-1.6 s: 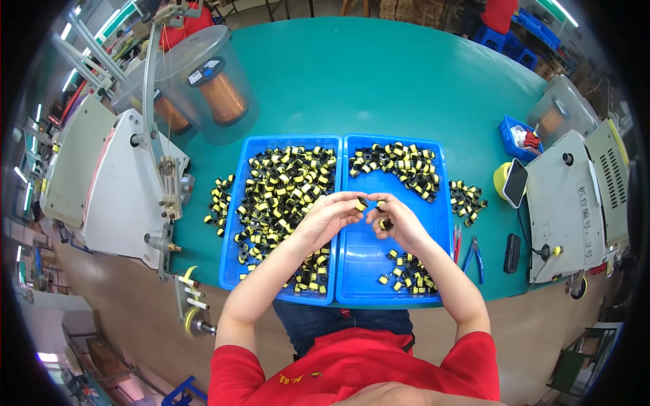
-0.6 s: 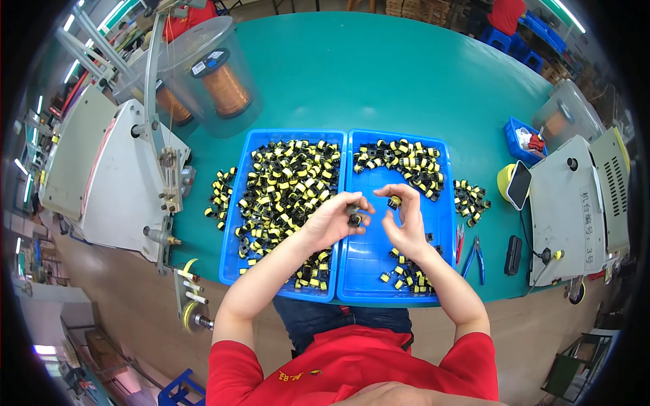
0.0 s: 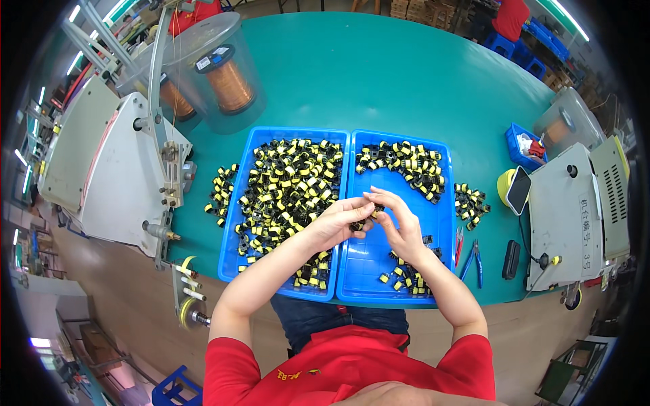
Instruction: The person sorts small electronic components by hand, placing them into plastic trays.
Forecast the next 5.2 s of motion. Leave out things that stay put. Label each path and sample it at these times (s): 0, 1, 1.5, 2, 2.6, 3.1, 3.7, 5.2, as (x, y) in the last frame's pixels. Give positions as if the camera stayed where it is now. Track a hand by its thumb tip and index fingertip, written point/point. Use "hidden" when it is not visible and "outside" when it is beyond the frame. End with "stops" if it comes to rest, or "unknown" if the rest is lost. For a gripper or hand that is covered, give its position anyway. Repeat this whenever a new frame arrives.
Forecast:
handful of yellow-and-black coils: (364, 219) (351, 211) (277, 190) hidden hidden hidden hidden hidden
handful of yellow-and-black coils: (407, 268) (407, 268) (407, 268) (407, 268) (409, 266) (406, 258) (403, 255) (395, 218)
left hand: (368, 202)/(377, 208) (356, 194)/(367, 198) (288, 167)/(292, 185) (279, 161)/(293, 167) (270, 146)/(284, 143) (282, 147)/(294, 144) (297, 151)/(307, 151) (337, 176)/(343, 174)
right hand: (375, 216)/(372, 197) (370, 218)/(376, 197) (386, 198)/(383, 189) (385, 228)/(383, 215) (405, 252)/(406, 231) (393, 267)/(399, 230) (396, 269)/(393, 238) (404, 190)/(394, 201)

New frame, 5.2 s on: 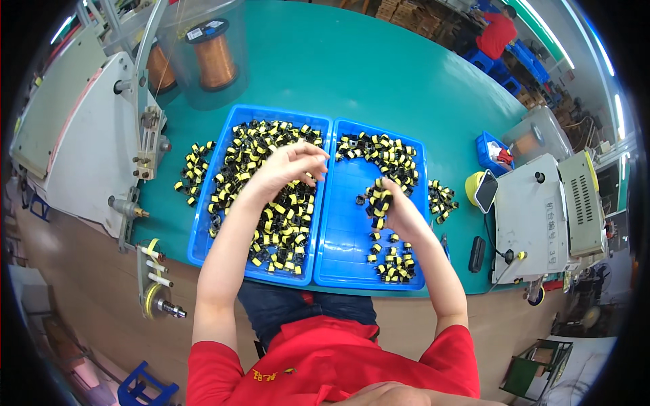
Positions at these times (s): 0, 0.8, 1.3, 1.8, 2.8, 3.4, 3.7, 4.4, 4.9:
left hand: (323, 158)/(327, 158) (343, 187)/(350, 176) (339, 180)/(346, 175) (351, 199)/(346, 186) (349, 192)/(347, 179) (328, 165)/(344, 177) (343, 180)/(342, 180) (337, 172)/(343, 174) (347, 189)/(348, 186)
right hand: (384, 179)/(373, 189) (377, 174)/(356, 184) (382, 174)/(362, 184) (376, 179)/(355, 189) (369, 182)/(349, 196) (362, 181)/(344, 197) (366, 184)/(348, 196) (368, 187)/(347, 186) (366, 187)/(348, 181)

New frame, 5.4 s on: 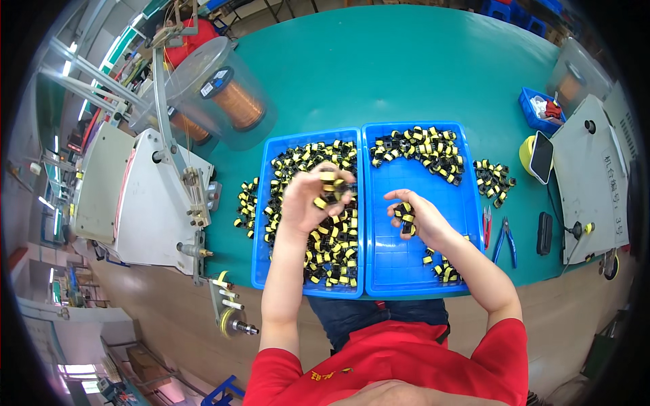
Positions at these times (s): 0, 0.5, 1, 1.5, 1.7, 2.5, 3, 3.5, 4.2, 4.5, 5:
handful of yellow-and-black coils: (405, 217) (404, 214) (404, 215) (402, 219) (402, 215) (404, 219) (401, 212) (402, 214) (381, 202) (382, 201) (370, 199)
left hand: (318, 171)/(334, 173) (260, 159)/(280, 156) (388, 207)/(390, 182) (383, 198)/(387, 184) (373, 186)/(382, 183) (387, 197)/(389, 190) (366, 181)/(383, 180) (390, 202)/(390, 197) (367, 179)/(383, 182) (389, 199)/(381, 195) (375, 187)/(379, 193)
right hand: (402, 191)/(388, 198) (405, 191)/(390, 193) (400, 187)/(388, 188) (400, 197)/(382, 193) (399, 202)/(387, 187) (404, 186)/(384, 186) (402, 197)/(391, 192) (403, 184)/(383, 185) (404, 195)/(392, 184) stops

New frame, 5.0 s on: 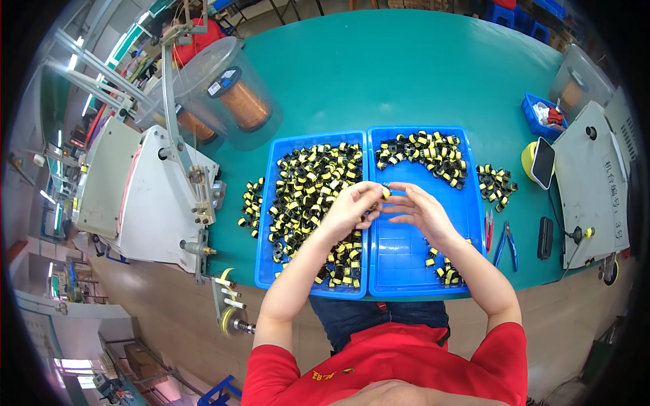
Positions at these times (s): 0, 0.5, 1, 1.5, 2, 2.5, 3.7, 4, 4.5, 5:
handful of yellow-and-black coils: (449, 271) (449, 271) (449, 271) (447, 271) (453, 265) (444, 259) (446, 254) (447, 251) (426, 224) (424, 215)
left hand: (379, 188)/(383, 195) (291, 171)/(315, 182) (304, 161)/(324, 166) (310, 158)/(328, 165) (313, 157)/(328, 162) (319, 159)/(336, 169) (329, 163)/(343, 169) (332, 164)/(346, 169) stops
right hand: (410, 185)/(391, 186) (408, 189)/(392, 195) (398, 224)/(398, 217) (431, 268)/(430, 242) (419, 233)/(420, 214) (437, 276)/(436, 236) (438, 265)/(433, 226) (432, 236)/(448, 215) (416, 233)/(417, 218) (407, 215)/(419, 195)

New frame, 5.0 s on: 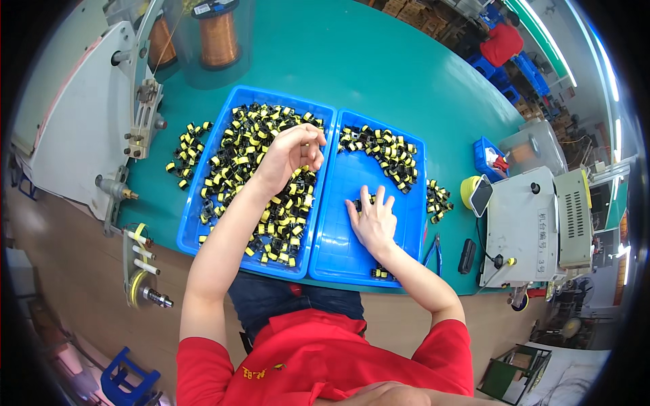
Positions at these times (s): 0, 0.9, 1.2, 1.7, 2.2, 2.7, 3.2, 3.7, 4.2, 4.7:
handful of yellow-and-black coils: (367, 207) (356, 204) (359, 201) (372, 199) (368, 190) (368, 197) (366, 204) (367, 201) (360, 208) (360, 209)
left hand: (311, 130)/(321, 141) (314, 135)/(322, 146) (313, 134)/(322, 145) (330, 151)/(333, 154) (347, 171)/(344, 160) (333, 155)/(346, 151) (349, 181)/(351, 179) (339, 160)/(349, 162) (331, 152)/(341, 166) (347, 177)/(350, 168)
right hand: (349, 203)/(365, 188) (341, 208)/(351, 191) (349, 199)/(360, 186) (383, 176)/(363, 179) (385, 166)/(357, 165) (381, 171)/(351, 171) (376, 176)/(343, 178) (380, 177)/(352, 180) (367, 179)/(343, 192) (369, 180)/(341, 183)

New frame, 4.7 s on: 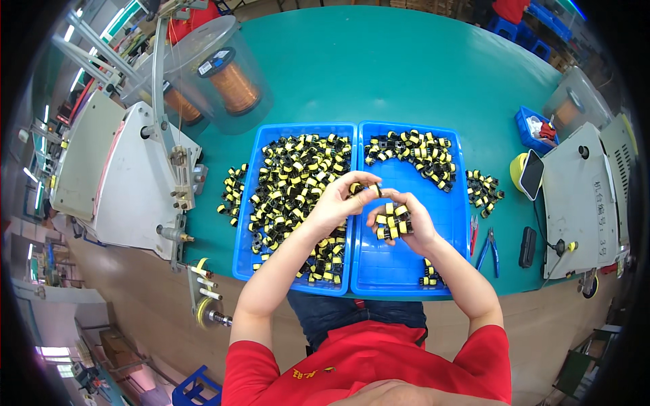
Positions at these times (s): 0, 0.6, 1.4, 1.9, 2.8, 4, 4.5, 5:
left hand: (373, 192)/(377, 182) (381, 210)/(381, 202) (333, 179)/(343, 186) (323, 186)/(336, 180) (372, 218)/(390, 204) (384, 214)/(385, 199) (363, 176)/(382, 183) (364, 180)/(370, 189)
right hand: (398, 190)/(372, 198) (394, 198)/(375, 176) (395, 195)/(370, 205) (393, 196)/(367, 203) (402, 188)/(375, 192) (403, 187)/(378, 186) (392, 192)/(377, 196) (392, 190)/(378, 184)

